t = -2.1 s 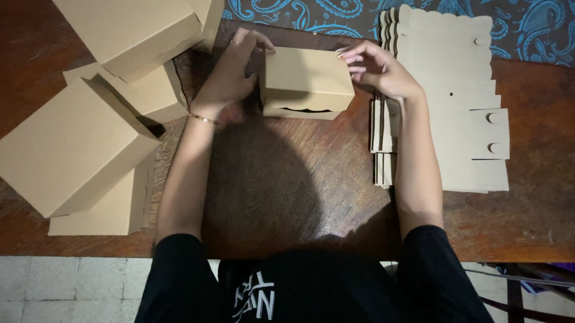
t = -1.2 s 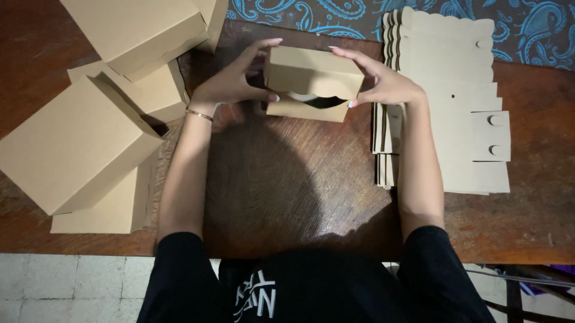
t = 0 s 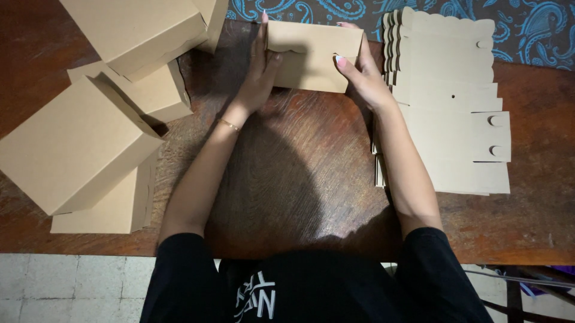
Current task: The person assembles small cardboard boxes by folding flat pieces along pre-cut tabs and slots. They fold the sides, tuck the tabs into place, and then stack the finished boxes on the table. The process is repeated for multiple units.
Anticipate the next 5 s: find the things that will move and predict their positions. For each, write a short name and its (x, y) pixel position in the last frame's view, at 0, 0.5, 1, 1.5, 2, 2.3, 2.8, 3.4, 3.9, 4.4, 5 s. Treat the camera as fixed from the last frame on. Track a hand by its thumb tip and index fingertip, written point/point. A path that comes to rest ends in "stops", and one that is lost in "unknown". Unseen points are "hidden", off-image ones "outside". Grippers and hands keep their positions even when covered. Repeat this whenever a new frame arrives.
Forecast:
small brown cardboard box: (312, 57) (314, 59) (317, 62) (311, 62) (305, 66) (305, 67) (305, 68) (306, 63) outside outside outside
left hand: (279, 54)/(262, 19) (281, 58)/(264, 21) (287, 67)/(272, 28) (304, 92)/(269, 27) (294, 83)/(267, 25) (295, 83)/(268, 28) (296, 83)/(267, 33) (308, 92)/(277, 32) (361, 158)/(354, 110) (355, 157)/(350, 119) (353, 156)/(348, 122)
right hand: (338, 58)/(342, 27) (331, 62)/(350, 20) (330, 63)/(345, 38) (326, 81)/(335, 31) (325, 94)/(339, 32) (326, 89)/(337, 37) (327, 86)/(337, 40) (337, 92)/(335, 35) (361, 4)/outside (306, 7)/outside (300, 12)/outside

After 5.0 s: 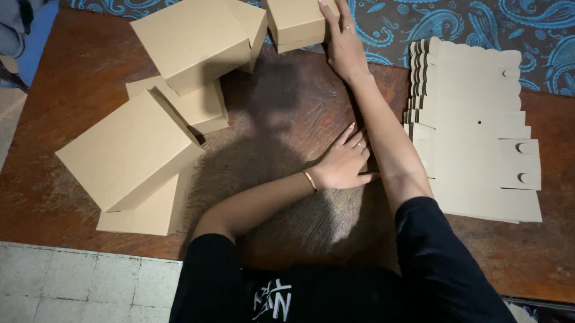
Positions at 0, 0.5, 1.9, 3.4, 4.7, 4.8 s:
small brown cardboard box: (301, 22) (300, 22) (333, 8) stops
small brown cardboard box: (191, 43) (191, 43) (191, 43) (191, 43) (226, 12) (231, 11)
left hand: (376, 176)/(372, 143) (377, 177)/(369, 145) (382, 176)/(380, 131) (365, 176)/(369, 149) (284, 191)/(288, 171) (274, 197)/(278, 178)
right hand: (332, 40)/(322, 3) (334, 41)/(323, 7) (401, 44)/(411, 23) (259, 4)/(258, 29) outside (274, 3)/outside

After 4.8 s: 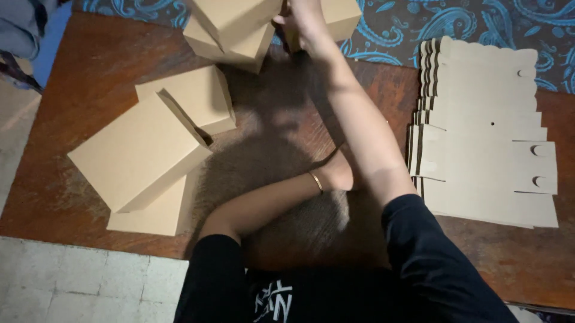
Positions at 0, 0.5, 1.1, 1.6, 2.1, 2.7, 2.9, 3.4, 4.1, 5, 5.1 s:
small brown cardboard box: (234, 18) (218, 32) (222, 26) (221, 21) (242, 23) (252, 28) stops
small brown cardboard box: (232, 51) (232, 51) (232, 51) (232, 51) (244, 55) (251, 67) stops
small brown cardboard box: (197, 98) (197, 98) (197, 98) (197, 98) (197, 98) (197, 98) (197, 98) (197, 98) (201, 136) (186, 136) (174, 156)
small brown cardboard box: (139, 151) (139, 151) (139, 151) (139, 151) (139, 151) (139, 151) (139, 151) (147, 151) (166, 97) (138, 79) (118, 96)
left hand: (277, 205)/(281, 184) (357, 184)/(356, 166) (353, 191)/(356, 174) outside/(199, 7) (208, 0)/(220, 33) (223, 5)/(211, 29) (173, 47)/(146, 23) (145, 205)/(67, 120) (139, 136)/(110, 58) (52, 100)/(94, 59) (32, 142)/(68, 90)
right hand: (277, 9)/outside (251, 23)/(265, 10) (244, 19)/(270, 10) (261, 24)/(260, 13) (286, 12)/(282, 4) (296, 35)/(310, 22) (284, 85)/(280, 62) (200, 167)/(191, 111) (230, 105)/(214, 82) (225, 69)/(206, 57) (198, 66)/(187, 53)

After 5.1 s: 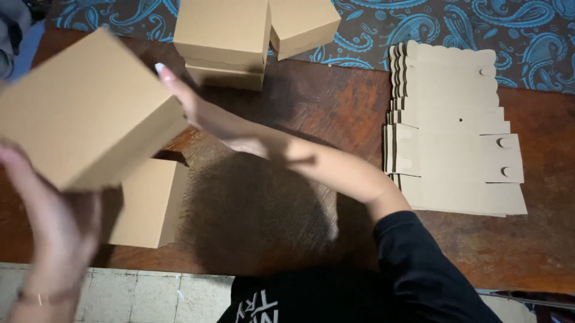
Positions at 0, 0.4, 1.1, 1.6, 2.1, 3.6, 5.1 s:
small brown cardboard box: (304, 26) (304, 26) (304, 26) (304, 26) (304, 26) (304, 26) (282, 20)
small brown cardboard box: (135, 159) (156, 207) (163, 198) (176, 126) (177, 123) (144, 132) (148, 132)
small brown cardboard box: (88, 108) (67, 201) (80, 193) (118, 101) (115, 98) (68, 109) (82, 111)
small brown cardboard box: (144, 205) (144, 205) (175, 207) (188, 139) (188, 135) (163, 140) (166, 141)
left hand: outside/(38, 104) (15, 264)/(54, 215) (109, 237)/(119, 207) (115, 158)/(114, 160) (200, 160)/(100, 162) (169, 172)/(67, 177) (243, 114)/(199, 81)
right hand: (168, 76)/(160, 65) (142, 133)/(131, 123) (177, 131)/(172, 124) (203, 79)/(197, 73) outside (239, 3)/(219, 22) (310, 2)/(297, 6)

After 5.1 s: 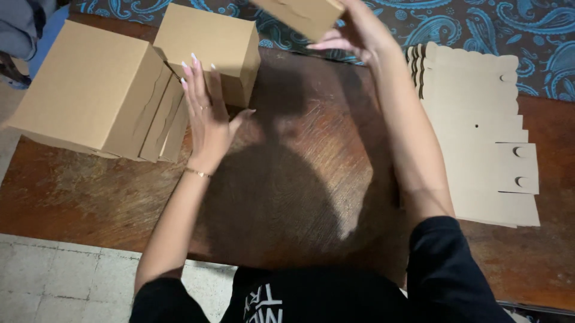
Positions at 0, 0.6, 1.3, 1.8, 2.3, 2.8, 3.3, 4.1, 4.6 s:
small brown cardboard box: (301, 13) (191, 27) (187, 20) stops
flat die-cut cardboard box blank: (473, 133) (473, 133) (473, 133) (473, 133) (473, 133) (473, 133) (474, 132) (507, 115) (500, 129)
left hand: (255, 107)/(214, 71) (269, 112)/(215, 80) (283, 129)/(246, 87) (310, 171)/(315, 134) (310, 170)/(315, 131) (308, 170)/(314, 132) (314, 171)/(325, 139) (434, 125)/(439, 115) (424, 136)/(431, 131)
right hand: outside/(317, 1) (218, 11)/(232, 8) (287, 15)/(292, 2) (459, 93)/(509, 85) (475, 108)/(520, 97) (473, 110)/(507, 98) (496, 105)/(531, 89) outside/(572, 118) (569, 126)/outside

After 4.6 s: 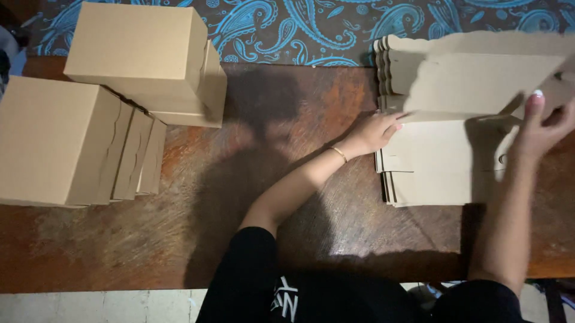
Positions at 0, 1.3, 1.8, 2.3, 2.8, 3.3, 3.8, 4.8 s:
flat die-cut cardboard box blank: (467, 114) (525, 144) (475, 118) (444, 118) (446, 126) (441, 123) (443, 123) (446, 123)
left hand: (401, 126)/(408, 120) (412, 139)/(395, 136) (394, 142)/(416, 131) (391, 146)/(404, 138) (402, 135)/(405, 127) (401, 132)/(408, 122) (399, 136)/(403, 132) (400, 132)/(396, 131)
right hand: (537, 99)/(564, 88) outside (527, 108)/(537, 97) (474, 80)/(490, 83) (465, 102)/(502, 82) (478, 127)/(476, 115) (485, 130)/(503, 117) (508, 146)/(509, 130)

